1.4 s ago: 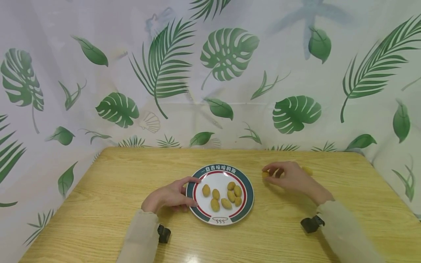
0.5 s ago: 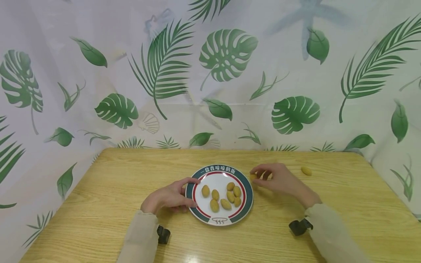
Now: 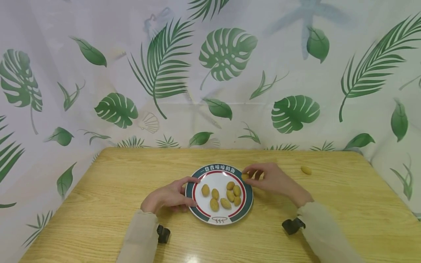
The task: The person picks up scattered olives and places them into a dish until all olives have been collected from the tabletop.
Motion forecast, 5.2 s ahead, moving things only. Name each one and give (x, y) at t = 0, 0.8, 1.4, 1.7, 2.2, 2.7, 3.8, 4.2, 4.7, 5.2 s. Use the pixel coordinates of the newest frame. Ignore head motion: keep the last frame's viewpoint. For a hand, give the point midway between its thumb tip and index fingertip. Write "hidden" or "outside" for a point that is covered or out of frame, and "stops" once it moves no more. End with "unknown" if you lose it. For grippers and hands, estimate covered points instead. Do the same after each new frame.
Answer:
yellow-green olive: (245, 177) (234, 179) (227, 183) (225, 186) (225, 187) (224, 190) stops
right hand: (248, 175) (237, 177) (231, 180) (229, 184) (228, 184) (227, 187) (229, 188) (234, 183) (243, 179) (251, 176)

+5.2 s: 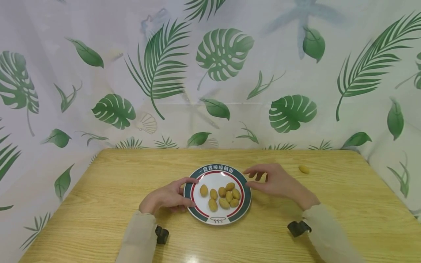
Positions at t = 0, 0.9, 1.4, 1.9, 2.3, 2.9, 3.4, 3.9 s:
right hand: (249, 176) (268, 174) (278, 173) (287, 172) (293, 169) (296, 166) (300, 165) (300, 167)

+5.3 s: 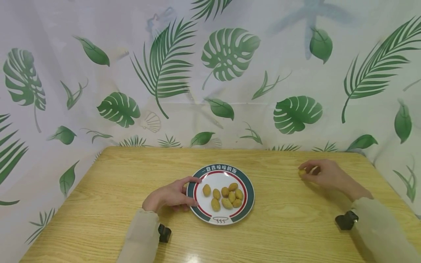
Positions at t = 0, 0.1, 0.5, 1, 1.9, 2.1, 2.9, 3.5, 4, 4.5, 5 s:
yellow-green olive: (302, 172) (301, 172) (296, 174) (289, 176) (271, 175) (266, 174) (252, 173) (243, 173) (236, 176) (230, 178) (227, 179)
right hand: (299, 171) (298, 171) (294, 172) (287, 173) (271, 172) (267, 172) (254, 171) (245, 172) (239, 174) (233, 176) (231, 178)

